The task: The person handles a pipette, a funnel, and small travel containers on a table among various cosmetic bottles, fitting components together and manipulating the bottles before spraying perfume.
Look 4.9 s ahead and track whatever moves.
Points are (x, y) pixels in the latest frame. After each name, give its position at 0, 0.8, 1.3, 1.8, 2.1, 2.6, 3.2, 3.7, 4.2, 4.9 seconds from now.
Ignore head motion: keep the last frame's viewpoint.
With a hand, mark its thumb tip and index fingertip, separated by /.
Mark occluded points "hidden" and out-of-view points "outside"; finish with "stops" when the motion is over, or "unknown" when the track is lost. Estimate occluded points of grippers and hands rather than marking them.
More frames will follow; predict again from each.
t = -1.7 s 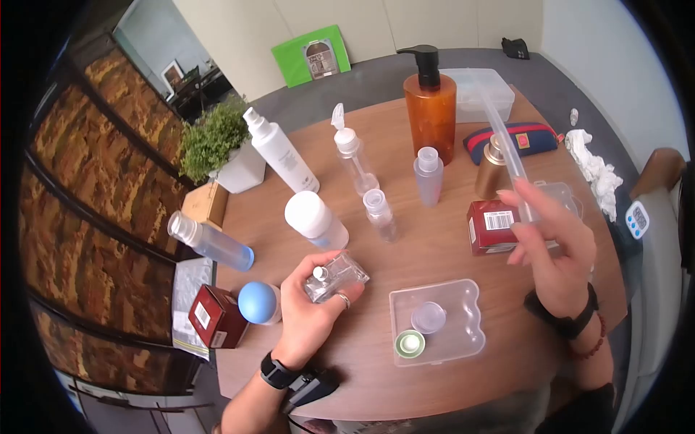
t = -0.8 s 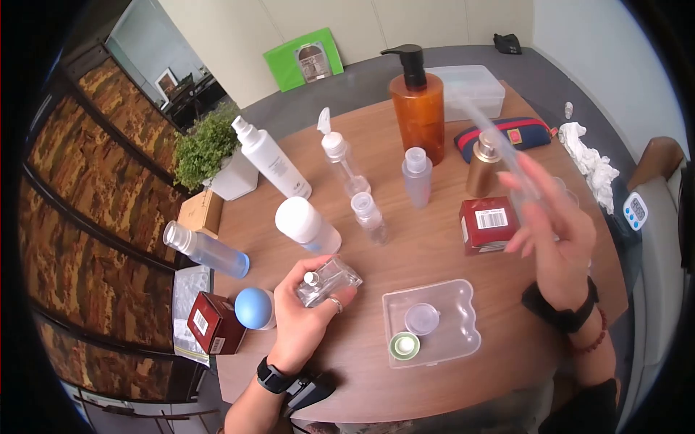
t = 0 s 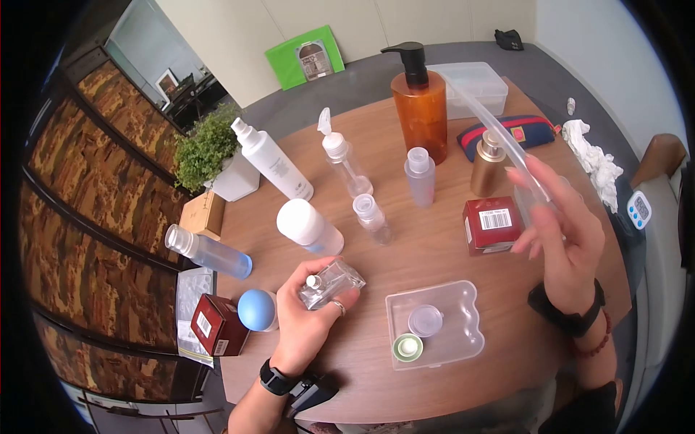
clear plastic pipette: (508, 146) (491, 153) (497, 151) (499, 142) (501, 150) (510, 138) (514, 137) (510, 141) (500, 139) (500, 136)
right hand: (539, 211)/(526, 161) (525, 214)/(512, 168) (526, 213)/(512, 168) (528, 216)/(517, 169) (523, 215)/(511, 171) (527, 214)/(515, 168) (538, 204)/(531, 155) (539, 208)/(530, 160) (532, 216)/(521, 168) (530, 211)/(518, 164)

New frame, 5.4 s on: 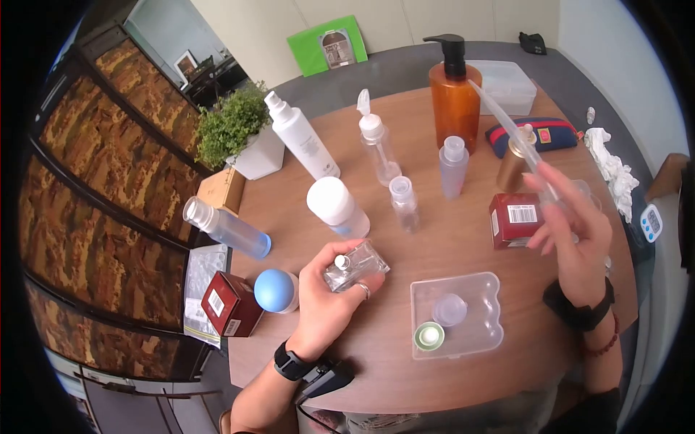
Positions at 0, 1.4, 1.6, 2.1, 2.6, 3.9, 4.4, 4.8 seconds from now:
clear plastic pipette: (523, 145) (529, 141) (541, 142) (560, 224) (571, 280) (540, 295) (529, 299) (535, 301)
small jar with blue domed lid: (277, 291) (277, 291) (277, 291) (277, 291) (277, 291) (277, 291) (299, 283) (300, 260)
left hand: (378, 279)/(366, 246) (375, 275)/(362, 243) (375, 273)/(360, 239) (346, 294)/(319, 251) (422, 331)/(425, 311) (236, 232)/(252, 275) (306, 275)/(288, 262) (319, 252)/(291, 246)
right hand: (550, 209)/(541, 165) (554, 208)/(542, 167) (561, 208)/(554, 164) (575, 242)/(584, 211) (581, 281)/(583, 246) (602, 274)/(597, 222) (597, 275)/(589, 227) (575, 279)/(571, 252)

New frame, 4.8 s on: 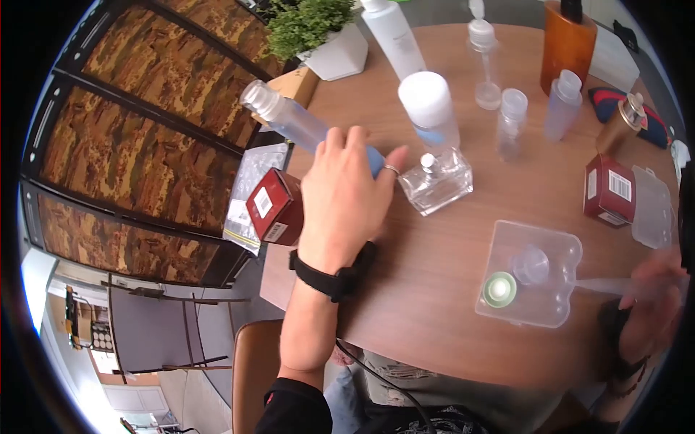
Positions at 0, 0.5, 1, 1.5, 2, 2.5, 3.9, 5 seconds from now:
clear plastic pipette: (623, 286) (619, 277) (605, 286) (602, 289) (586, 287) (588, 357) (600, 359) (599, 365)
left hand: (397, 159)/(364, 147) (500, 270)/(497, 231) (509, 293)/(527, 246) (508, 286)/(523, 243) (505, 287)/(516, 247) (494, 291)/(512, 252) (506, 291)/(511, 252) (503, 287)/(509, 255)
right hand: (665, 277)/(666, 246) (650, 339)/(667, 259) (605, 334)/(619, 275) (587, 356)/(619, 298) (577, 340)/(599, 302) (584, 353)/(593, 320) (594, 351)/(619, 320) (594, 349)/(615, 326)

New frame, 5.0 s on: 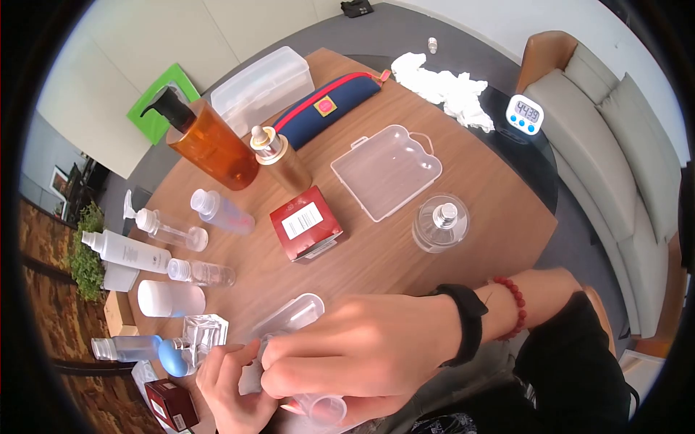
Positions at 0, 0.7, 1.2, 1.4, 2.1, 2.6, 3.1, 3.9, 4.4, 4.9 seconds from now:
clear plastic pipette: (319, 407) (308, 403) (305, 394) (314, 397) (279, 361) (290, 364) (299, 396) stops
left hand: (275, 371)/(251, 356) (274, 372)/(250, 355) (278, 373)/(246, 348) (279, 376)/(244, 346) (282, 366)/(255, 342) (280, 365)/(258, 345) (269, 369)/(253, 348) (265, 373)/(248, 352) (267, 370)/(249, 356) (266, 370)/(248, 363)
right hand: (304, 399)/(286, 384) (301, 395)/(280, 378) (297, 397)/(275, 375) (291, 398)/(269, 371) (300, 388)/(280, 359) (312, 384)/(285, 367) (310, 405)/(290, 393) (301, 392)/(283, 378) (297, 390)/(276, 371) (297, 387)/(281, 370)

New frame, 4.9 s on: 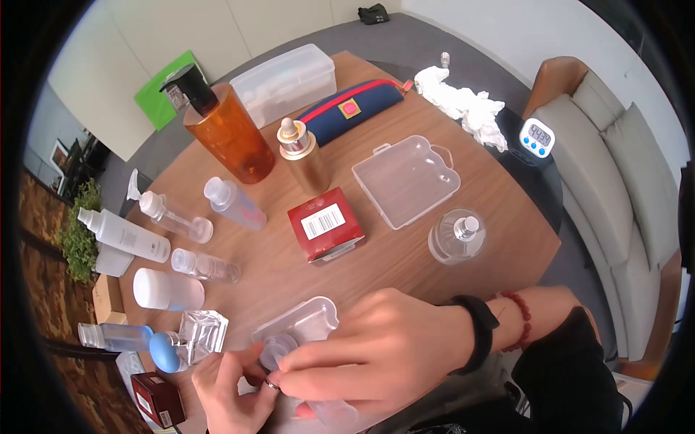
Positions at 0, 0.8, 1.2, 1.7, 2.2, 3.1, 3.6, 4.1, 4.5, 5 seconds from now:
clear plastic pipette: (321, 406) (307, 383) (304, 382) (304, 384) (304, 381) (306, 377) (301, 373) (308, 377) (297, 370) (332, 353)
left hand: (271, 376)/(253, 368) (283, 373)/(254, 355) (283, 371)/(255, 354) (283, 371)/(255, 354) (283, 369)/(255, 354) (283, 370)/(256, 353) (283, 370)/(255, 353) (281, 370)/(253, 354) (284, 372)/(248, 338) outside
right hand: (317, 398)/(305, 380) (327, 408)/(303, 386) (325, 407)/(301, 383) (331, 418)/(303, 385) (332, 414)/(301, 387) (330, 401)/(299, 377) (323, 404)/(297, 375) (330, 407)/(302, 378) (321, 399)/(296, 368) (341, 375)/(325, 337)

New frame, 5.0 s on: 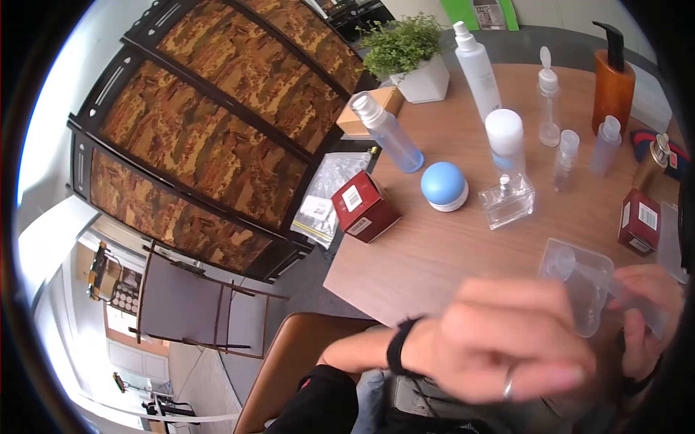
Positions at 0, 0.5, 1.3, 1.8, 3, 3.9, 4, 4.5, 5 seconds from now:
right hand: (629, 320)/(631, 288) (637, 301)/(642, 266) (645, 292)/(644, 262) (645, 285)/(638, 263) unknown

